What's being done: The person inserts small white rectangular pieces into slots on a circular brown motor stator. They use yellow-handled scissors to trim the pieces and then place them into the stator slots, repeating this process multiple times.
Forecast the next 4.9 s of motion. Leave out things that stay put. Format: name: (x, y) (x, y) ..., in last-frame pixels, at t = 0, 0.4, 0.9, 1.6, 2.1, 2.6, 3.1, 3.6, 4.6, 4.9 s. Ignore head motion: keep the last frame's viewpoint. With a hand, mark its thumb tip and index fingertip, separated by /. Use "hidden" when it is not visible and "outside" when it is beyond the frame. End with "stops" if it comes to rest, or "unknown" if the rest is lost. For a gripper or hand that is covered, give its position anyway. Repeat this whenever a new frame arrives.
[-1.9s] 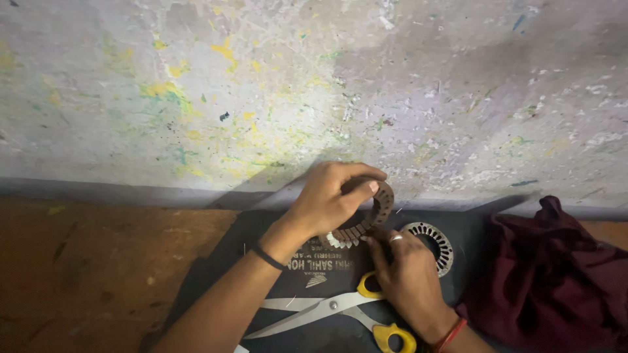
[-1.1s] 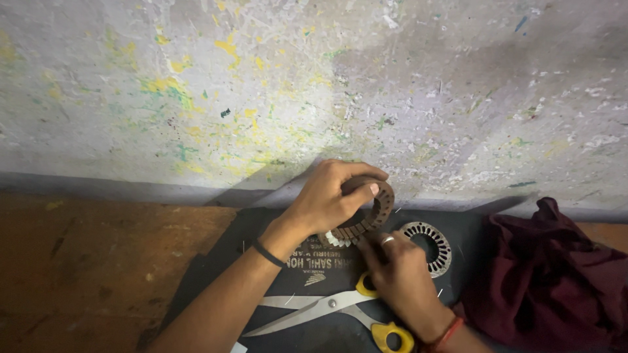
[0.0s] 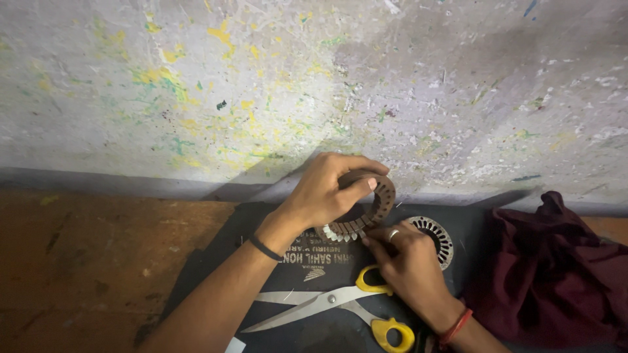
brown motor stator ring: (360, 205) (361, 205) (362, 207) (358, 207) (336, 226) (324, 223) (322, 223) (325, 224) (349, 211) (358, 201)
left hand: (372, 185)/(384, 172) (373, 186)/(383, 174) (373, 191)/(386, 178) (365, 184)/(377, 178) (366, 170)/(359, 160) (359, 165)/(347, 142) (357, 171)/(343, 145) (357, 172)/(342, 153) (384, 179)/(363, 162) (374, 182)/(373, 165)
right hand: (368, 243)/(369, 235) (368, 241)/(368, 234) (367, 241)/(369, 234) (391, 230)/(398, 201) (373, 264)/(365, 243) (338, 271)/(336, 237) (339, 269)/(339, 237) (339, 270)/(338, 245) (382, 232)/(384, 212) (380, 229)/(391, 203)

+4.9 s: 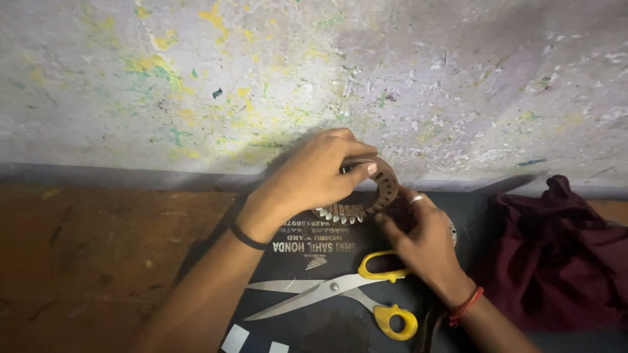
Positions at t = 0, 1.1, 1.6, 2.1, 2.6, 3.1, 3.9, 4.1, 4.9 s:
brown motor stator ring: (358, 189) (370, 187) (374, 189) (375, 186) (375, 186) (381, 189) (382, 189) (382, 189) (367, 188)
left hand: (373, 169)/(373, 152) (369, 160)/(385, 141) (378, 166)/(390, 154) (377, 160)/(386, 150) (378, 161)/(386, 150) (378, 172)/(396, 155) (380, 174)/(398, 157) (380, 175)/(397, 157) (369, 167)/(378, 150)
right hand: (380, 218)/(392, 191) (386, 205)/(408, 176) (397, 208)/(419, 197) (369, 230)/(365, 215) (366, 228)/(370, 220) (365, 230)/(370, 189) (367, 230)/(374, 186) (367, 229)/(376, 187) (396, 204)/(413, 173)

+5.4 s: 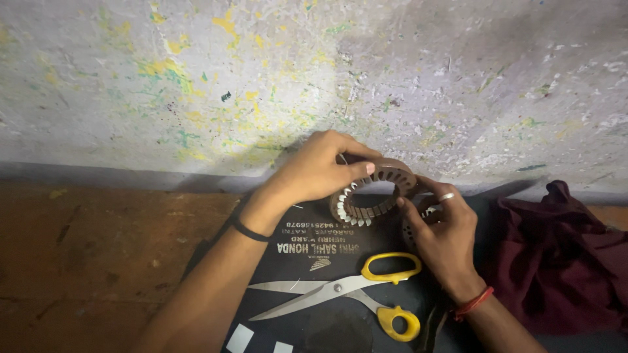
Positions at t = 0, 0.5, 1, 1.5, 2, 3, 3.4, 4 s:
brown motor stator ring: (373, 191) (380, 196) (384, 193) (374, 197) (364, 201) (363, 198) (352, 192) (347, 198)
left hand: (373, 170)/(379, 156) (391, 187)/(398, 165) (348, 191)/(351, 174) (342, 193)/(343, 179) (382, 176)/(391, 167) (383, 171)/(395, 165) (366, 159)/(377, 152) (353, 174)/(366, 161)
right hand: (403, 201)/(416, 176) (400, 202)/(420, 172) (406, 196)/(424, 175) (397, 201)/(410, 179) (395, 206)/(413, 183) (358, 240)/(356, 229) (343, 285)/(350, 280) (360, 308)/(355, 300)

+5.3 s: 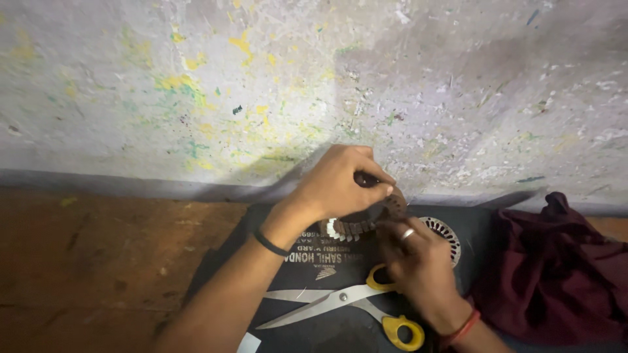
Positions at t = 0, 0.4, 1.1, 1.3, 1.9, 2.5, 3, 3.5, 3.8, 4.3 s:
small white rectangular piece: hidden (359, 228) (366, 225) (367, 226) (375, 221) (374, 223) (367, 228) (365, 227) stops
right hand: (383, 236)/(379, 223) (368, 254)/(363, 225) (376, 245)/(370, 236) (371, 241)/(368, 229) (387, 236)/(376, 223) (383, 240)/(372, 227) (378, 249)/(370, 234) (383, 243)/(369, 229) stops

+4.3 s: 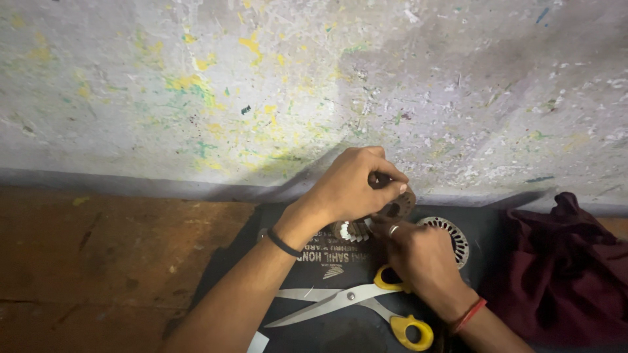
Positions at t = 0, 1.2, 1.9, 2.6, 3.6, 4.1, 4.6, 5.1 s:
brown motor stator ring: (375, 210) (390, 211) stops
yellow-handled scissors: (351, 295) (351, 295) (350, 298) (432, 301) (425, 180) (485, 163) (495, 161) (445, 167)
small white rectangular piece: (368, 223) (404, 168) (394, 165) (392, 151) (391, 144) (428, 187) (435, 183) (408, 154)
left hand: (402, 188)/(405, 182) (401, 162)/(396, 163) (395, 166)/(397, 155) (393, 152)/(397, 149) (395, 160)/(394, 161) (417, 183)/(435, 176) (431, 187)/(436, 174) (406, 154)/(405, 147)
right hand: (389, 238)/(372, 223) (437, 182)/(439, 170) (397, 298)/(385, 294) (467, 328)/(428, 278) (415, 237)/(431, 184) (443, 195)/(459, 174) (436, 198)/(471, 167) (419, 231)/(441, 178)

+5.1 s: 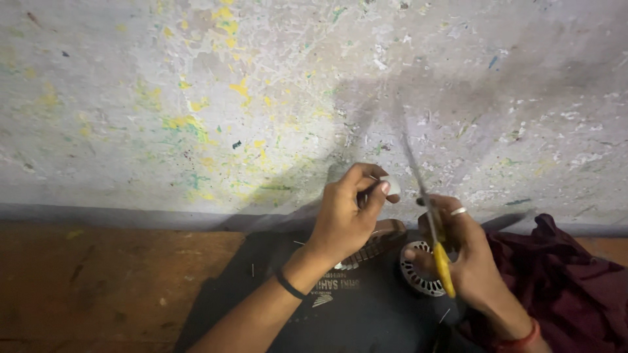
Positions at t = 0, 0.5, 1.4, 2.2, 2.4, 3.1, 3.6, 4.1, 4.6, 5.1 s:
yellow-handled scissors: (425, 196) (407, 215) stops
small white rectangular piece: (391, 185) (388, 180) (383, 176) (382, 179) (380, 178) (377, 177) (375, 178) stops
right hand: (406, 256)/(424, 205) (393, 276)/(405, 229) (387, 277)/(405, 225) (384, 275)/(408, 228) (384, 276)/(408, 229) (384, 274)/(410, 234) (385, 273)/(406, 236) (387, 273)/(408, 235) (394, 274)/(408, 233) (397, 271)/(411, 233)

